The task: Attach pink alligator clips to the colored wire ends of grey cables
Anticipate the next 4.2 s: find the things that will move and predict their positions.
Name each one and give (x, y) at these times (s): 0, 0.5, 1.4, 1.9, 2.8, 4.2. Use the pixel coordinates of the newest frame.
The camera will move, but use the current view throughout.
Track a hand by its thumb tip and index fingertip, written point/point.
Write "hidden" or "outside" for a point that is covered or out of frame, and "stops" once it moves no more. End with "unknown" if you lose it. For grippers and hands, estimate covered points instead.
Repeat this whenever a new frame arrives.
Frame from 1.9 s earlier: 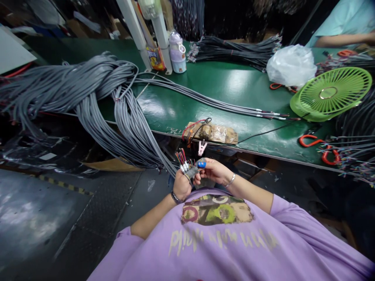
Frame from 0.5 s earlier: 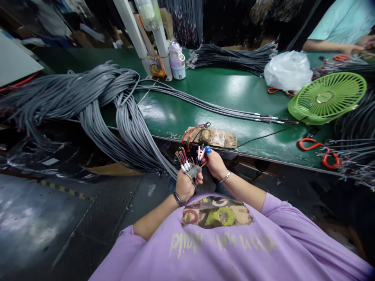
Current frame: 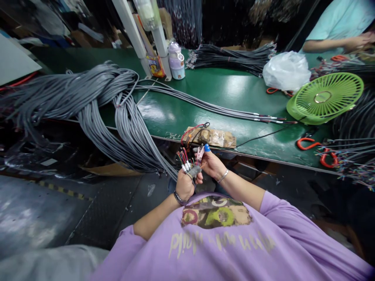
right hand: (206, 142)/(198, 151) (203, 169)/(203, 170) (202, 167)/(205, 169) (203, 147)/(199, 155) (205, 143)/(197, 151) (201, 145)/(198, 154)

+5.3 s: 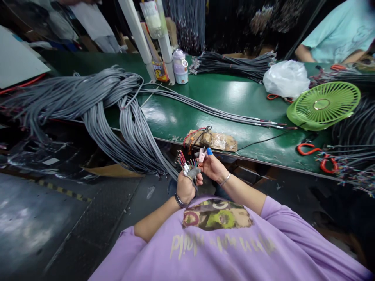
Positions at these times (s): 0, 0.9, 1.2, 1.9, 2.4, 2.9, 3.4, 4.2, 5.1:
bunch of grey cables with colored wire ends: (186, 168) (185, 170) (187, 166) (188, 167) (186, 172) (192, 182) (169, 181) (191, 182) (184, 174)
left hand: (198, 168)/(198, 171) (197, 169)/(197, 176) (200, 166)/(200, 171) (199, 167)/(199, 173) (197, 172)/(201, 173) (195, 182)/(205, 193) (181, 176)/(187, 174) (203, 183)/(200, 187) (196, 173)/(193, 176)
right hand: (208, 147)/(199, 156) (205, 153)/(203, 161) (206, 148)/(201, 158) (211, 147)/(203, 156) (221, 161)/(220, 163) (198, 178)/(195, 176) (199, 177)/(197, 177) (199, 177)/(200, 178) (199, 175)/(201, 176)

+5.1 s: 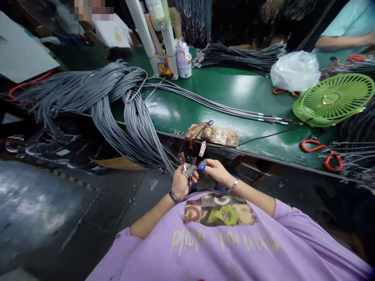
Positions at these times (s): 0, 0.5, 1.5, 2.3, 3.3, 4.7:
right hand: (199, 168)/(201, 170) (196, 164)/(198, 166) (197, 168)/(201, 171) (206, 144)/(204, 152) (205, 143)/(199, 149) (204, 144)/(202, 152)

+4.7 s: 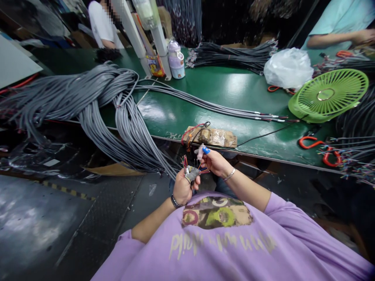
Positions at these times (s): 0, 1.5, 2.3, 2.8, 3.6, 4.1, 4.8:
right hand: (202, 147)/(200, 155) (200, 171)/(200, 170) (200, 171)/(201, 171) (205, 154)/(203, 161) (202, 145)/(198, 152) stops

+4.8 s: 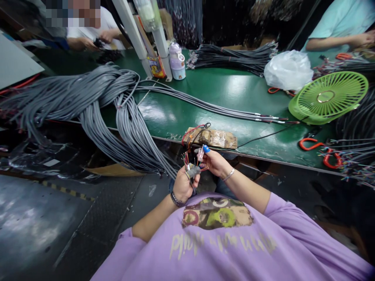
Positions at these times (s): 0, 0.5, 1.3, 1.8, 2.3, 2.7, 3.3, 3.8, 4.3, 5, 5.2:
left hand: (199, 168)/(196, 171) (198, 169)/(195, 172) (196, 165)/(194, 169) (197, 166)/(194, 170) (202, 174)/(199, 178) (201, 173)/(200, 176) (200, 172)/(200, 175) (194, 169)/(194, 173) (199, 166)/(199, 170) stops
right hand: (203, 145)/(198, 152) (205, 144)/(198, 153) (202, 147)/(199, 151) (207, 144)/(199, 152) (197, 169)/(201, 169) (204, 163)/(203, 167) (196, 167)/(202, 169) (205, 160)/(205, 167) (204, 146)/(198, 154) (207, 143)/(197, 153) (204, 145)/(198, 152)

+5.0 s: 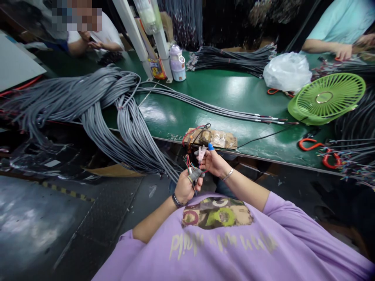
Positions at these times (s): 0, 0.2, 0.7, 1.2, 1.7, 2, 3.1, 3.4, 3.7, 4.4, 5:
right hand: (207, 143)/(197, 153) (204, 145)/(198, 152) (203, 146)/(199, 151) (207, 144)/(199, 153) (207, 146)/(200, 154) (205, 143)/(199, 150) (207, 162)/(205, 165) (202, 171)/(204, 170) (197, 168)/(201, 170) (207, 150)/(203, 159) (202, 149)/(200, 157)

